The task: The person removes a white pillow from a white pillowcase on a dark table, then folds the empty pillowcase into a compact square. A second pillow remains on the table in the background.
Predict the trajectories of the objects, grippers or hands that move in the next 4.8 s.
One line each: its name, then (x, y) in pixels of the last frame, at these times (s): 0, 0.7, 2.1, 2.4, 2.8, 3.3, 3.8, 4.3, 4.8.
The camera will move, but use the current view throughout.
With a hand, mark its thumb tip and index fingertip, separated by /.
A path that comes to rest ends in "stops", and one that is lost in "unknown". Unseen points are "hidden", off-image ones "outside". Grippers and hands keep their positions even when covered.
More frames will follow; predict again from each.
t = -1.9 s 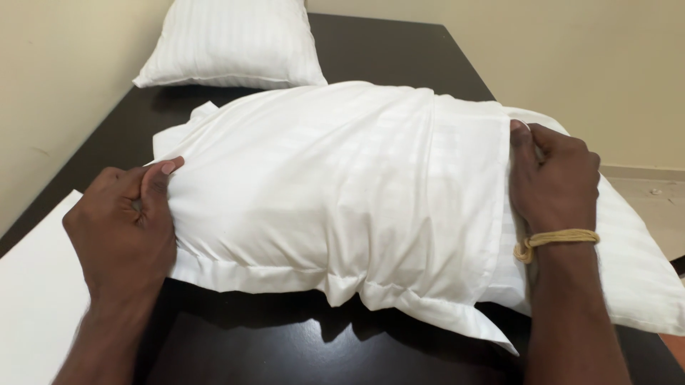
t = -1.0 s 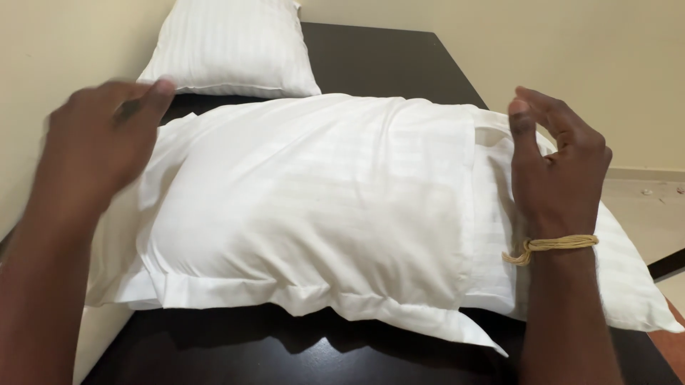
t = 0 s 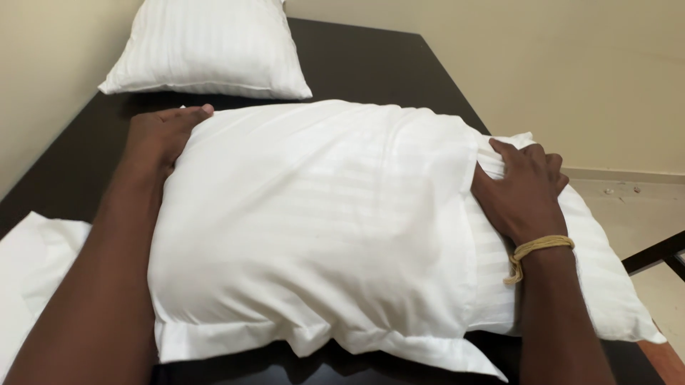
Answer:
white striped pillow: (396, 219) (385, 228) (449, 211) (448, 213) (435, 206) (452, 203) (455, 205) (469, 245) (443, 226)
white pillowcase: (305, 230) (299, 233) (313, 209) (315, 211) (314, 209) (319, 205) (297, 201) (289, 231) (294, 219)
left hand: (207, 108)/(200, 121) (153, 113)/(159, 133) (270, 165)/(214, 151) (231, 191)/(209, 174) (216, 188)/(208, 192) (185, 174)/(178, 181) (137, 182)/(136, 180) (232, 259)/(133, 185) (209, 257)/(228, 174)
right hand: (463, 168)/(496, 140) (464, 167)/(493, 153) (495, 154)/(496, 166) (495, 157)/(499, 159) (500, 160)/(502, 161) (533, 155)/(532, 162) (540, 158)/(534, 161) (489, 186)/(514, 169) (449, 174)/(459, 214)

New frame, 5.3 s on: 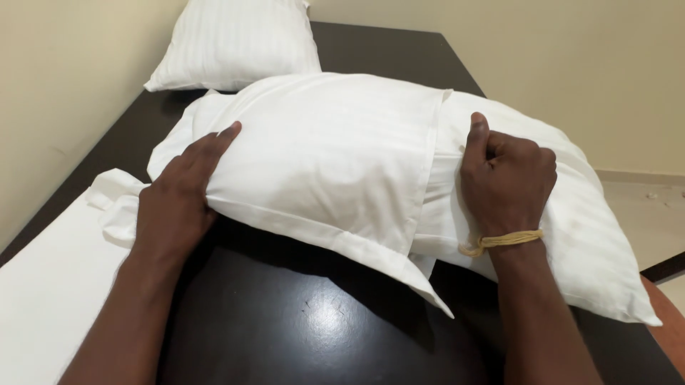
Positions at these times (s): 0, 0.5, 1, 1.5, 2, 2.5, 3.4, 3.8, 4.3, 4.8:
white striped pillow: (444, 182) (448, 184) (445, 190) (439, 191) (430, 192) (434, 190) (430, 196) (437, 182) stops
white pillowcase: (294, 166) (294, 170) (281, 183) (281, 184) (271, 195) (276, 188) (275, 199) (283, 174) stops
left hand: (208, 200)/(235, 125) (192, 199)/(225, 124) (240, 160)/(209, 60) (292, 81)/(284, 98) (240, 101)/(233, 125) (232, 85)/(231, 97) (219, 34)/(196, 50) (226, 117)/(221, 132) (223, 137)/(219, 136) (204, 124)/(196, 118)
right hand: (475, 115)/(478, 158) (494, 110)/(490, 158) (515, 107)/(541, 114) (439, 143)/(498, 96) (451, 133)/(485, 121) (486, 122)/(491, 120) (497, 126)/(512, 123) (438, 133)/(483, 123) (442, 139)/(477, 129) (473, 132)/(507, 134)

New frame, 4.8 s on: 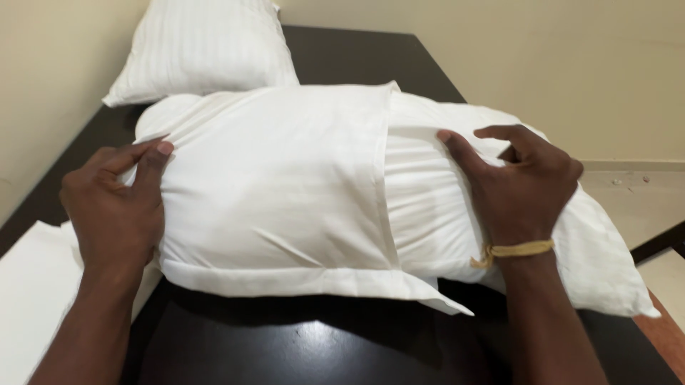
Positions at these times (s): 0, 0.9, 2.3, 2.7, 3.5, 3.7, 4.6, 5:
white striped pillow: (423, 192) (432, 200) (419, 197) (432, 199) (435, 205) (435, 205) (428, 208) (427, 201)
white pillowcase: (257, 192) (254, 192) (245, 209) (245, 209) (275, 208) (273, 207) (252, 209) (257, 203)
left hand: (168, 146)/(159, 140) (249, 288)/(240, 161) (188, 321)/(185, 217) (236, 80)/(229, 75) (222, 106)/(217, 137) (217, 101)/(211, 134) (201, 117)/(196, 129) (209, 164)/(200, 171)
right hand: (449, 140)/(483, 140) (399, 167)/(437, 170) (429, 174)/(452, 180) (404, 116)/(421, 98) (426, 114)/(423, 119) (427, 114)/(425, 120) (450, 92)/(455, 106) (376, 128)/(417, 134)

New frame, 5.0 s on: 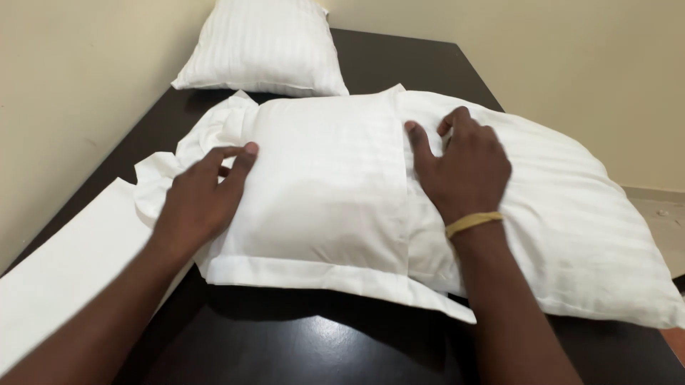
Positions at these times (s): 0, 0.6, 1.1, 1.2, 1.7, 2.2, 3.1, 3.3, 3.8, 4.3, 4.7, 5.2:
white striped pillow: (449, 203) (454, 209) (447, 204) (445, 204) (452, 208) (450, 208) (446, 216) (455, 209) (462, 206) (452, 198) (470, 215) (471, 216)
white pillowcase: (289, 192) (292, 201) (288, 195) (287, 195) (271, 196) (259, 200) (267, 210) (277, 205) (273, 202) (264, 210) (261, 205) (260, 200)
left hand: (252, 153)/(241, 160) (252, 190)/(236, 242) (233, 178)/(227, 216) (229, 176)/(220, 215) (191, 159)/(177, 195) (212, 80)/(187, 95) (267, 105)/(259, 136) (266, 95)/(255, 123) (249, 93)/(228, 111) (321, 167)/(281, 106) (274, 304)/(251, 195) (233, 277)/(247, 194)
right hand: (406, 131)/(445, 139) (432, 128)/(453, 152) (441, 122)/(461, 149) (444, 119)/(464, 149) (468, 117)/(485, 147) (467, 108)/(488, 115) (461, 135)/(467, 132) (476, 123)/(485, 144) (499, 114)/(502, 132) (458, 163)/(472, 138) (423, 300)/(415, 207) (431, 282)/(414, 227)

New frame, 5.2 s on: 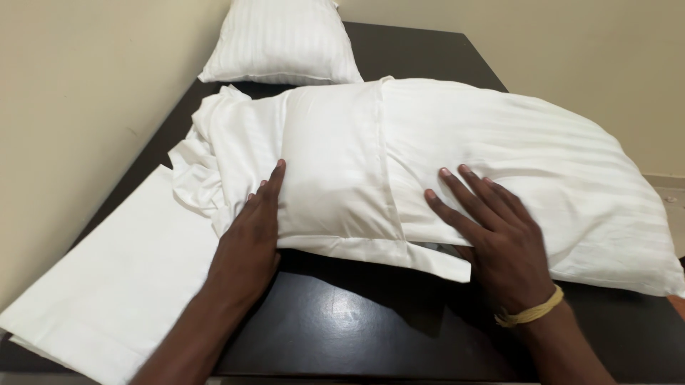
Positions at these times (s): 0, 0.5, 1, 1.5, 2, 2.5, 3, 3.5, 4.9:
white striped pillow: (476, 182) (468, 176) (457, 183) (466, 197) (466, 194) (467, 196) (481, 191) (481, 189) (476, 182)
white pillowcase: (289, 171) (285, 173) (290, 198) (290, 198) (293, 195) (290, 196) (288, 198) (289, 189) (284, 192)
left hand: (265, 238)/(280, 163) (249, 226)/(266, 172) (305, 206)/(308, 110) (291, 122)/(294, 123) (290, 107)/(285, 119) (275, 101)/(268, 108) (269, 118)/(261, 106) (351, 295)/(324, 174) (280, 259)/(299, 185)
right hand: (440, 242)/(425, 191) (463, 226)/(442, 185) (511, 148)/(506, 124) (429, 109)/(434, 107) (440, 106)/(444, 117) (445, 102)/(449, 121) (451, 103)/(458, 95) (410, 260)/(415, 176) (467, 207)/(433, 177)

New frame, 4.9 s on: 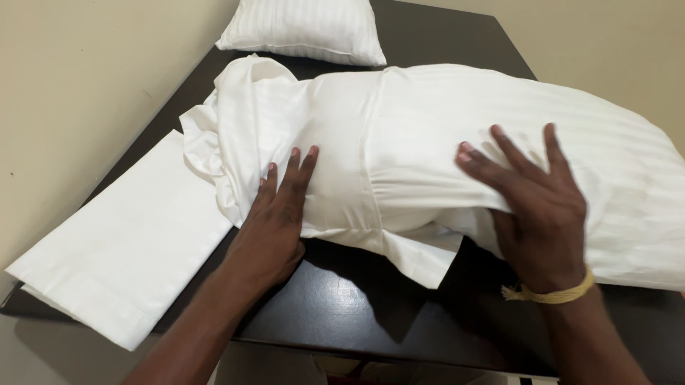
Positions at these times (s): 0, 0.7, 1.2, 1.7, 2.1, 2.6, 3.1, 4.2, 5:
white striped pillow: (503, 166) (530, 167) (533, 166) (538, 166) (541, 165) (470, 193) (452, 188) (425, 198) (438, 214)
white pillowcase: (294, 160) (286, 153) (294, 159) (340, 158) (293, 80) stops
left hand: (284, 231)/(310, 154) (289, 240)/(317, 161) (321, 244)/(329, 169) (327, 255)/(334, 200) (378, 266)/(369, 168) (318, 190)/(308, 149) (281, 113)/(286, 118) (428, 119)/(395, 63) (376, 117)/(325, 77)
right hand: (488, 193)/(457, 156) (617, 154)/(584, 125) unknown

